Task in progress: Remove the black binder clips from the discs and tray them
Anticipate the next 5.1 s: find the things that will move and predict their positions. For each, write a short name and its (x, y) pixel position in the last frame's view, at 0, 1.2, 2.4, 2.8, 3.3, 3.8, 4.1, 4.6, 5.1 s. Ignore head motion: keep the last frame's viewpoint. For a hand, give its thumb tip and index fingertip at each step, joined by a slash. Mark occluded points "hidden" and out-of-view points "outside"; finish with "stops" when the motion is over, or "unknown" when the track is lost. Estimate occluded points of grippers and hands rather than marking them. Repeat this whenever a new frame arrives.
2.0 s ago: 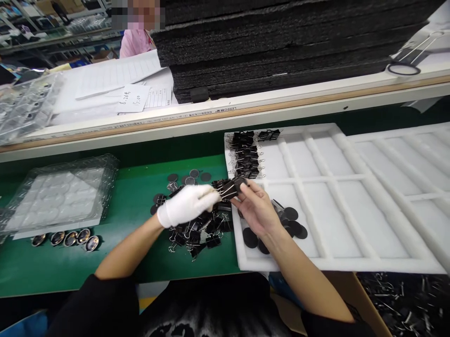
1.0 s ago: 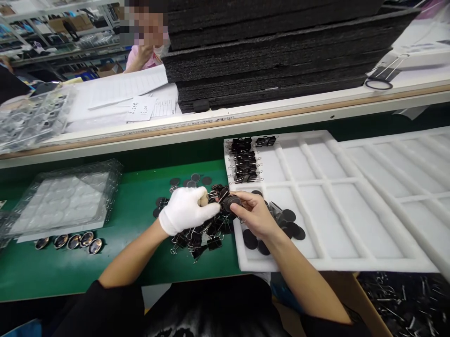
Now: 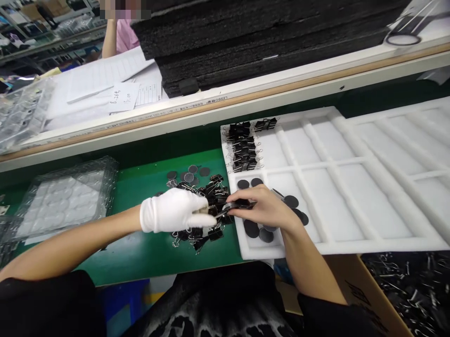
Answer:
black disc: hidden hidden (245, 187) (244, 185) (214, 213) (210, 206) (225, 189) (222, 188) (218, 201)
round watch case: (92, 245) (92, 245) hidden (89, 255) (147, 231) (204, 212) hidden hidden hidden
black binder clip: hidden hidden hidden hidden hidden hidden hidden (186, 187) (199, 193)
left hand: (215, 215)/(200, 218) (267, 130)/(260, 126) (99, 225)/(102, 220) (109, 249)/(92, 252) (159, 230)/(158, 233) (206, 222)/(209, 224) (182, 177)/(180, 177) (187, 190)/(186, 184) (191, 187)/(195, 189)
right hand: (230, 210)/(222, 204) (257, 170)/(252, 166) (245, 189)/(243, 184) (245, 184)/(248, 185) (215, 206)/(213, 204) (209, 207)/(207, 200) (223, 194)/(227, 190) (221, 191)/(219, 184) (218, 205)/(212, 196)

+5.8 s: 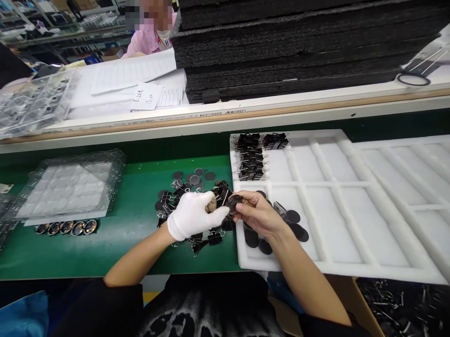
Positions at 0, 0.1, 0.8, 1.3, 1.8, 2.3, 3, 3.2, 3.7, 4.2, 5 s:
black disc: (235, 201) (238, 196) (233, 203) (256, 182) (233, 201) (225, 217) (229, 215) (230, 214) (240, 194) (285, 165) (286, 162)
black binder clip: (223, 196) (222, 194) (224, 210) (263, 181) hidden hidden hidden hidden hidden hidden hidden
black binder clip: hidden hidden hidden hidden (196, 191) (214, 207) (216, 220) (218, 219) (230, 192) (275, 164) (276, 161)
left hand: (223, 206)/(207, 211) (219, 205)/(203, 210) (215, 222)/(194, 224) (190, 178)/(180, 183) (196, 185)/(186, 195) (211, 212)/(194, 216) (207, 227)/(186, 226) (208, 227)/(188, 228) (231, 192)/(219, 210) (281, 165)/(258, 172) (283, 162)/(262, 168)
right hand: (235, 205)/(230, 198) (237, 199)/(233, 191) (229, 207)/(226, 199) (263, 180)/(260, 177) (232, 202)/(226, 196) (224, 222)/(217, 216) (228, 219)/(222, 214) (229, 221)/(223, 216) (245, 197)/(235, 193) (295, 167)/(300, 163) (304, 163)/(305, 162)

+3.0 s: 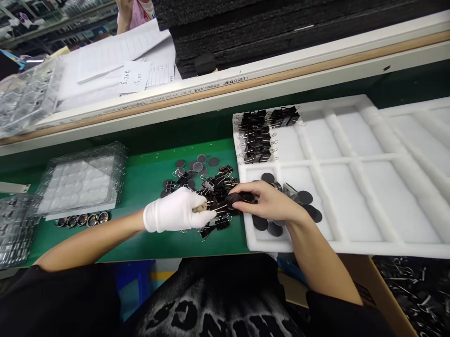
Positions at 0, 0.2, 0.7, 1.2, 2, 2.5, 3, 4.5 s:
black disc: (233, 199) (235, 199) (245, 177) (296, 141) (296, 137) hidden hidden hidden
black binder clip: (221, 205) (223, 204) (233, 176) (283, 141) (284, 137) hidden hidden hidden
round watch case: (103, 217) (103, 217) hidden hidden hidden hidden hidden (124, 220)
left hand: (211, 213)/(190, 214) (213, 213)/(192, 215) (234, 175)/(222, 195) (290, 141)/(264, 151) (293, 137)/(268, 147) (288, 124)/(275, 122) (284, 130)/(276, 127) (129, 224)/(132, 224)
right hand: (233, 204)/(227, 199) (234, 206)/(228, 201) (250, 180)/(239, 176) (307, 141)/(313, 137) (318, 136)/(319, 136) (344, 142)/(342, 139) (336, 143)/(332, 137) (244, 178)/(251, 170)

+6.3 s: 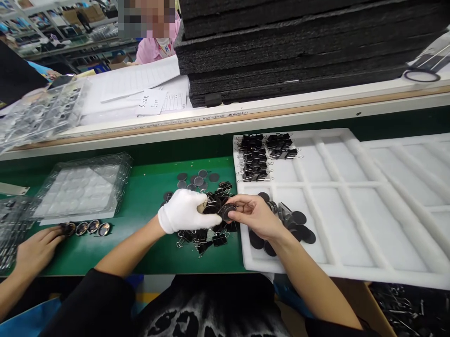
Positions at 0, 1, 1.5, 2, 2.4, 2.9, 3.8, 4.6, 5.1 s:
black disc: (228, 213) (237, 205) (233, 205) (239, 199) (229, 209) (229, 213) (240, 196) (248, 181) (275, 171)
black binder clip: (214, 205) (225, 210) (222, 209) (244, 187) (237, 200) (235, 204) (247, 186) (261, 185) (288, 173)
black binder clip: hidden hidden hidden (205, 191) (219, 197) (218, 201) (230, 204) (237, 182) (263, 169)
left hand: (212, 213)/(195, 213) (215, 220)/(196, 224) (204, 210)/(191, 215) (205, 188)/(194, 194) (206, 194)/(204, 208) (218, 209)/(200, 215) (227, 214)/(220, 223) (240, 180)/(237, 179) (267, 172)/(261, 168)
right hand: (227, 213)/(226, 205) (233, 208)/(231, 200) (231, 206)/(231, 199) (240, 198)/(238, 191) (230, 213)/(226, 201) (228, 220)/(227, 205) (239, 195)/(241, 188) (256, 210)/(256, 164) (284, 176)/(283, 169)

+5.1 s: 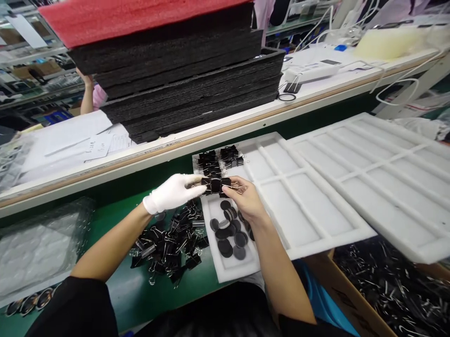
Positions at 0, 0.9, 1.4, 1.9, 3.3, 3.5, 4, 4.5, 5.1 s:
black disc: hidden hidden (228, 210) (219, 206) (191, 222) (186, 225) (176, 237) (180, 226) (198, 205)
round watch case: hidden hidden hidden (82, 295) (120, 286) (119, 285) (179, 234) (186, 227) hidden
round watch case: hidden hidden hidden (20, 315) (81, 285) stops
left hand: (207, 188)/(208, 184) (231, 170)/(224, 166) (83, 258)/(91, 247) (27, 315)/(15, 310) (123, 288)/(109, 285) (120, 284)/(117, 280) (165, 233)/(176, 225) (178, 228)/(182, 211) (180, 207)/(183, 210)
right hand: (220, 188)/(223, 181) (250, 178)/(249, 174) (225, 212)/(225, 205) (213, 208)/(218, 201) (188, 228)/(188, 216) (186, 231)/(184, 217) (187, 239)/(174, 240) (184, 229)/(181, 218) (198, 202)/(200, 202)

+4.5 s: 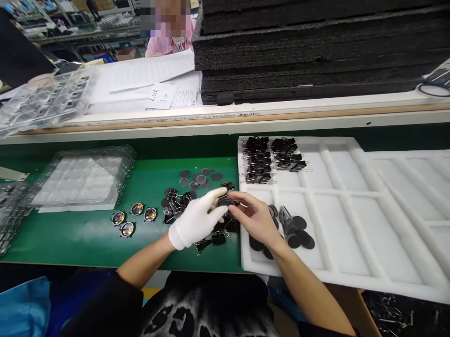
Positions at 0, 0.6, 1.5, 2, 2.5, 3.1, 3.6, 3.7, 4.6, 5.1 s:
black disc: (225, 202) (251, 188) (236, 208) (249, 185) (247, 187) (265, 184) (268, 186) (274, 191) (236, 209) (241, 211)
black binder clip: hidden (227, 187) (229, 197) (238, 190) (237, 190) (264, 194) (273, 200) (279, 204) (262, 209) (254, 212)
black binder clip: hidden hidden hidden hidden hidden hidden hidden (222, 193) (226, 201) (226, 214)
left hand: (224, 204)/(227, 188) (224, 184)/(223, 187) (223, 205)/(204, 209) (230, 200)/(219, 210) (231, 200)/(222, 212) (216, 182)/(207, 182) (220, 202)/(215, 197) (220, 201)/(213, 198) (222, 213)/(203, 209) (215, 221)/(196, 221)
right hand: (230, 208)/(228, 196) (255, 185)/(252, 186) (240, 205)/(237, 201) (253, 183)/(249, 183) (250, 184)/(246, 183) (267, 176)/(261, 183) (271, 186)/(264, 193) (277, 190)/(267, 198) (238, 206)/(227, 206) (239, 216)/(235, 215)

